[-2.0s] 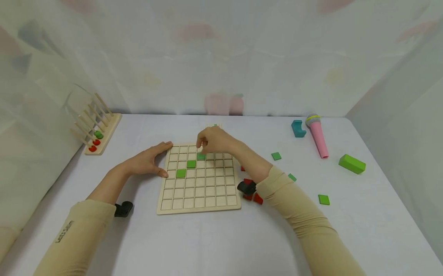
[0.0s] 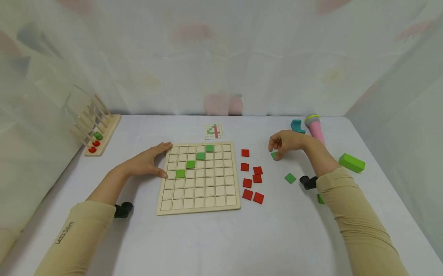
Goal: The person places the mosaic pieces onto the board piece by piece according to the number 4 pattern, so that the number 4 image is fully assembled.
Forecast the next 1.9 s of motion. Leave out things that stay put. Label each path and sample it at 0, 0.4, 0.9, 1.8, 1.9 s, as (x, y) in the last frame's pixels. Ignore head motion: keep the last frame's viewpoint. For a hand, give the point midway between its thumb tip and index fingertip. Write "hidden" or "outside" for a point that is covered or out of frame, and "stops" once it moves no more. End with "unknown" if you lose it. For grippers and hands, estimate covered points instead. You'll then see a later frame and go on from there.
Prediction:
green square mosaic tile: (274, 155) (274, 155) (276, 155) (253, 150) (247, 150)
right hand: (269, 156) (270, 156) (270, 152) (245, 147) (240, 147)

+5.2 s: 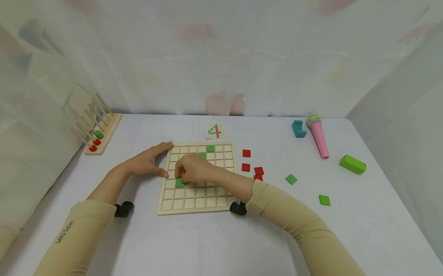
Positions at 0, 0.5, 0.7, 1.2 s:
right hand: (174, 181) (176, 179) (182, 169) (215, 152)

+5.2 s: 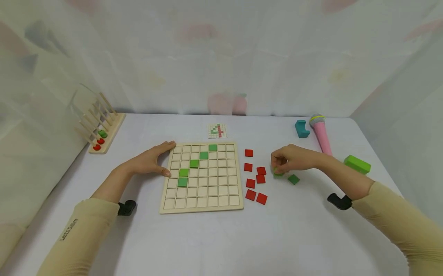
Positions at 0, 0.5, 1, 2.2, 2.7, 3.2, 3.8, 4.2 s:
lime green square mosaic tile: (278, 172) (240, 166) (206, 171) (192, 180) stops
right hand: (272, 172) (232, 166) (197, 170) (186, 177) (186, 180) (187, 180) (205, 165) (226, 152)

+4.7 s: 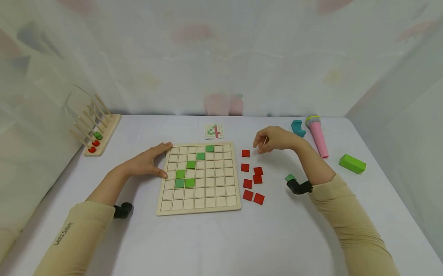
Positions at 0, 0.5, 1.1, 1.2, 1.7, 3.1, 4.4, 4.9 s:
green square mosaic tile: (290, 178) (290, 178) (290, 178) (290, 178) (291, 179) (284, 172) (236, 176) (218, 177)
right hand: (253, 150) (275, 166) (284, 177) (284, 178) (286, 181) (279, 173) (228, 174) (211, 174)

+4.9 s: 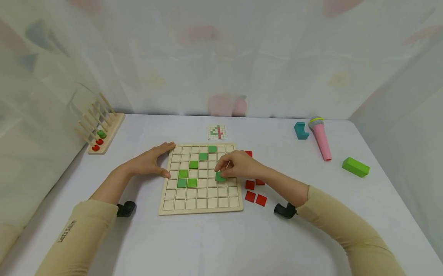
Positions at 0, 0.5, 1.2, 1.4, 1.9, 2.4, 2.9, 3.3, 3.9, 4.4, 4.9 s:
green square mosaic tile: (221, 177) (210, 179) (204, 181) stops
right hand: (213, 175) (203, 177) (198, 178) (198, 178) (197, 179) (198, 179) (200, 176) (223, 155) (239, 151) (241, 155) (242, 156)

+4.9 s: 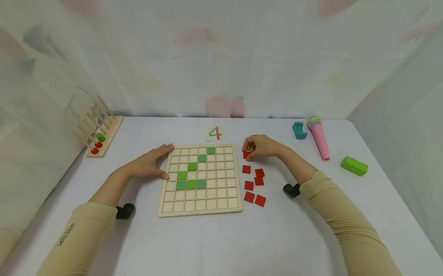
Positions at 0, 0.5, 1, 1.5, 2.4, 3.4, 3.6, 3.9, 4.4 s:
red square mosaic tile: (246, 155) (247, 152) (241, 150) (230, 150) (214, 154) (211, 157) stops
right hand: (240, 156) (241, 153) (236, 149) (225, 149) (209, 152) (205, 156) (206, 156) (206, 156) (217, 150)

